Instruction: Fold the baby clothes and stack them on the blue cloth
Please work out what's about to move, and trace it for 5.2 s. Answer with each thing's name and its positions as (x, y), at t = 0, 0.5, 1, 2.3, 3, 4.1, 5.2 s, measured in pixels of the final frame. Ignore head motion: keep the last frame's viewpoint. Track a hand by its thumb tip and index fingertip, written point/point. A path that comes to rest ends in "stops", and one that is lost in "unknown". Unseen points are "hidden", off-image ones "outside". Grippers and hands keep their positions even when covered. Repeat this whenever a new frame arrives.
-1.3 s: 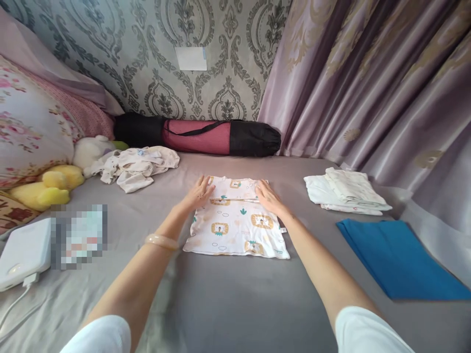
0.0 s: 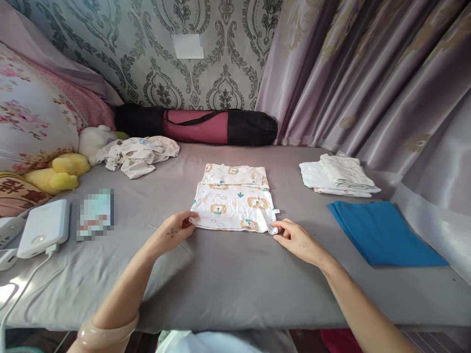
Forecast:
white lion-print baby garment: (234, 200) (235, 195) (236, 181) (235, 178) stops
left hand: (194, 226)/(198, 219) (195, 206)/(194, 206) (204, 169)/(206, 169) (203, 166)/(201, 174) (205, 176)/(205, 176) (228, 173)/(221, 166) (214, 173)/(210, 167)
right hand: (277, 236)/(270, 228) (282, 220)/(277, 222) (275, 178)/(273, 179) (271, 169)/(269, 172) (269, 178)/(268, 177) (233, 176)/(236, 167) (265, 175)/(269, 170)

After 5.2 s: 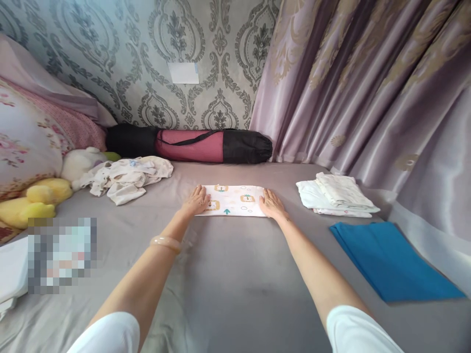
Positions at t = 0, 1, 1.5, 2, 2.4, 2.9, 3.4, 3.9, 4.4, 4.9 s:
white lion-print baby garment: (233, 200) (233, 200) (233, 200) (231, 201) (229, 199) (223, 195) (214, 196) (208, 196) (208, 198) (206, 198)
left hand: (209, 195)/(204, 188) (222, 193)/(217, 184) (219, 197)/(215, 188) (230, 207)/(229, 198) (232, 208)/(232, 199) (229, 200)/(230, 191) (218, 195)/(223, 188) (193, 188)/(196, 192) (201, 196)/(194, 187) (197, 199)/(195, 191)
right hand: (262, 196)/(265, 190) (234, 197)/(235, 187) (261, 194)/(263, 189) (258, 200)/(262, 203) (256, 195)/(257, 196) (242, 187)/(240, 182) (220, 185)/(221, 180) (199, 194)/(205, 188) (225, 183)/(222, 181) (213, 186)/(218, 176)

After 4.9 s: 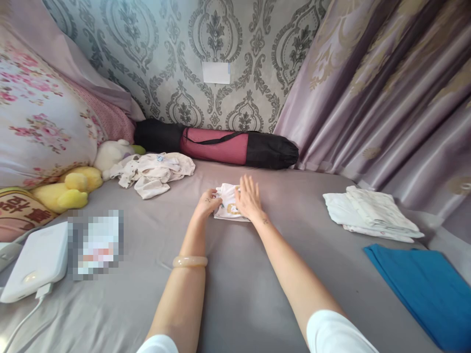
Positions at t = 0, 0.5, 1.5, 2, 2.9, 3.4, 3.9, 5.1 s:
white lion-print baby garment: (231, 202) (233, 203) (238, 204) (260, 200) (256, 204) (248, 202) (261, 202) (266, 200)
left hand: (220, 201)/(218, 192) (211, 195)/(210, 192) (239, 197)/(241, 193) (251, 184)/(264, 194) (248, 190)/(260, 181) (239, 188)/(254, 181) (248, 172)/(240, 153) (255, 188)/(264, 185)
right hand: (238, 190)/(242, 179) (223, 191)/(230, 179) (247, 203)/(248, 207) (258, 192)/(256, 191) (253, 192)/(255, 177) (252, 193)/(254, 183) (269, 190)/(254, 184) (270, 184)/(257, 182)

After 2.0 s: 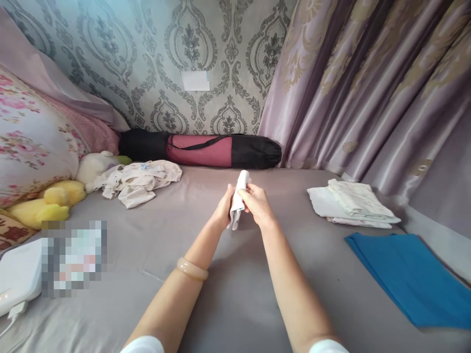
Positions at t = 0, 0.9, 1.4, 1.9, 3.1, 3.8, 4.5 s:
white lion-print baby garment: (238, 198) (234, 202) (228, 202) (238, 201) (243, 198) (230, 199) (225, 197)
left hand: (232, 184)/(246, 193) (227, 190)/(239, 180) (220, 189)/(235, 181) (221, 172)/(214, 154) (236, 188)/(245, 184) (233, 188)/(242, 180) (211, 190)/(230, 180)
right hand: (237, 191)/(236, 190) (232, 191)/(236, 177) (233, 193)/(237, 183) (248, 188)/(234, 183) (249, 183)/(236, 181) (235, 189)/(236, 179) (243, 189)/(231, 194)

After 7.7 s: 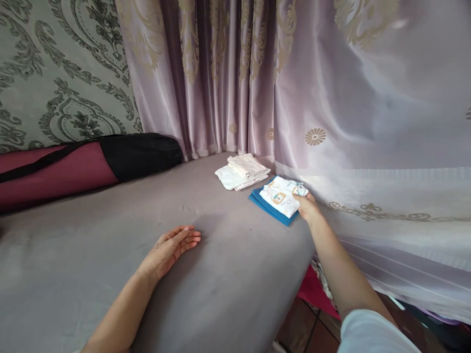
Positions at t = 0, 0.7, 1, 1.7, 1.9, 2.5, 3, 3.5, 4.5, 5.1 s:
plain white buttoned baby garment: outside outside outside outside outside outside outside outside outside (12, 233)
left hand: (193, 229)/(194, 229) (192, 230)/(194, 230) (192, 230)/(193, 230) (183, 222)/(182, 223) (176, 227)/(177, 223) (162, 227)/(164, 224) outside outside outside outside
right hand: (292, 195)/(295, 186) (277, 188)/(277, 178) unknown

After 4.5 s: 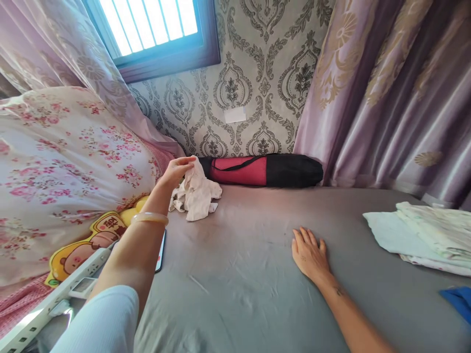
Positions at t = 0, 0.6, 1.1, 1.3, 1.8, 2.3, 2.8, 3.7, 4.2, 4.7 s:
plain white buttoned baby garment: (197, 190) (255, 209) (278, 239) (284, 236) (312, 229) (322, 236) (296, 252) (231, 209) (259, 232) (265, 237)
left hand: (198, 164)/(196, 159) (247, 181)/(255, 165) (285, 219)/(290, 209) (282, 214)/(287, 208) (302, 235)/(297, 223) (269, 202)/(268, 194) (277, 213)/(279, 223) (219, 184)/(226, 185) (270, 207)/(292, 214) (303, 228)/(319, 236)
right hand: (296, 241)/(294, 231) (299, 236)/(293, 227) (297, 229)/(290, 213) (310, 218)/(304, 217) (349, 210)/(350, 214) (422, 233)/(415, 222) (339, 207)/(334, 208) (301, 242)/(296, 249) (302, 227)/(301, 224) (314, 224)/(308, 220)

